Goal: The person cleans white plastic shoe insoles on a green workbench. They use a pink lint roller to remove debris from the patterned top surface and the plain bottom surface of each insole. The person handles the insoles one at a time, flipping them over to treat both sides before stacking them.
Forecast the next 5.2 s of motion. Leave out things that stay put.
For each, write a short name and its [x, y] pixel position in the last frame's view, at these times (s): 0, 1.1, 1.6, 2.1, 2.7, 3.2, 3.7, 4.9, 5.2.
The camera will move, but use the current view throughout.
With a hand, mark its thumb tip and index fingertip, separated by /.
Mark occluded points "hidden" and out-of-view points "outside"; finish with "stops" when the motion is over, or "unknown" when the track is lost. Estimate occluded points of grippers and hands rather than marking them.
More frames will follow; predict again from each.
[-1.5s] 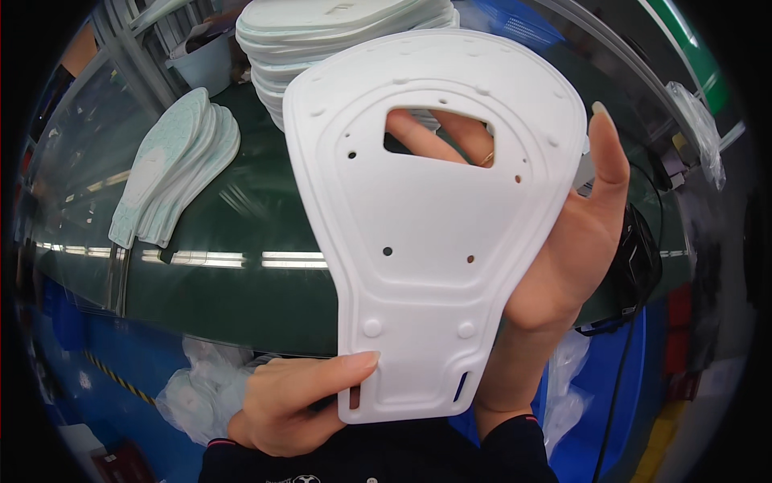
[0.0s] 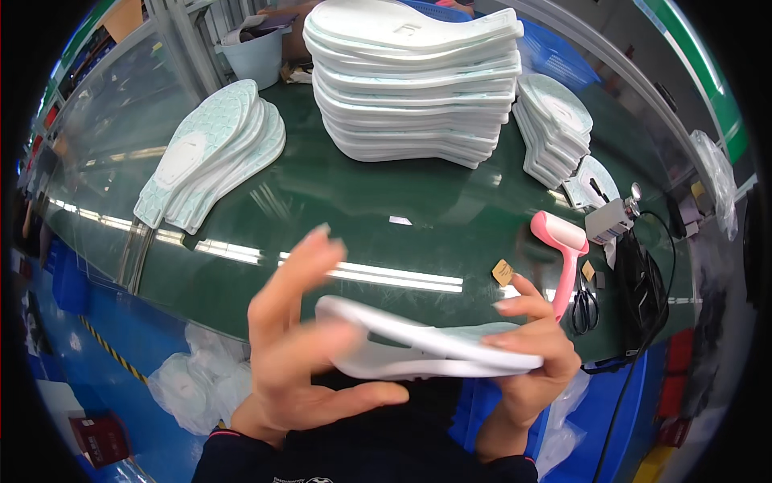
white insole with teal pattern and cutout: [428, 348] [453, 353] [459, 346] [494, 351] [438, 352] [448, 342] [438, 313] [448, 344] [437, 349]
left hand: [413, 390]/[355, 317] [434, 384]/[445, 334] [385, 377]/[356, 345] [391, 379]/[388, 358] [383, 348]/[381, 325] [423, 382]/[422, 372] [403, 323]/[412, 266] [397, 420]/[382, 371] [386, 433]/[389, 412]
right hand: [479, 376]/[501, 346] [467, 374]/[489, 338] [489, 376]/[508, 298] [536, 365]/[572, 288] [466, 402]/[562, 300] [471, 348]/[476, 292] [517, 315]/[452, 274] [459, 349]/[441, 286] [453, 338]/[429, 287]

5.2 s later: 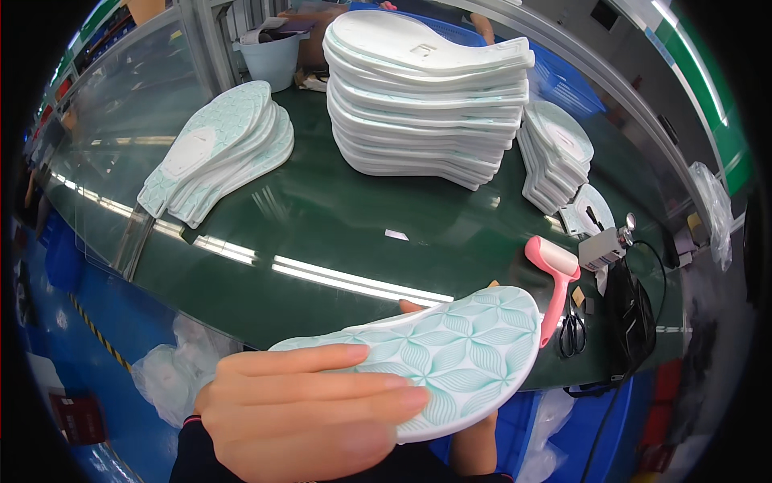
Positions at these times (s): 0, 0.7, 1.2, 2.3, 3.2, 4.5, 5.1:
white insole with teal pattern and cutout: [428, 356] [425, 339] [415, 295] [419, 327] [416, 338] [411, 346] [313, 328]
small tan eraser block: hidden hidden [492, 292] [481, 385] [482, 408] [536, 292] [520, 262]
left hand: [376, 431]/[392, 396] [387, 387]/[401, 355] [358, 300]/[367, 294] [379, 372]/[379, 363] [375, 397]/[386, 384] [350, 339]/[322, 322] [191, 188]/[176, 157]
right hand: [443, 350]/[423, 300] [431, 334]/[415, 300] [501, 300]/[517, 289] [430, 397]/[467, 386] [448, 404]/[488, 401] [544, 287]/[550, 279] [456, 325]/[440, 277]

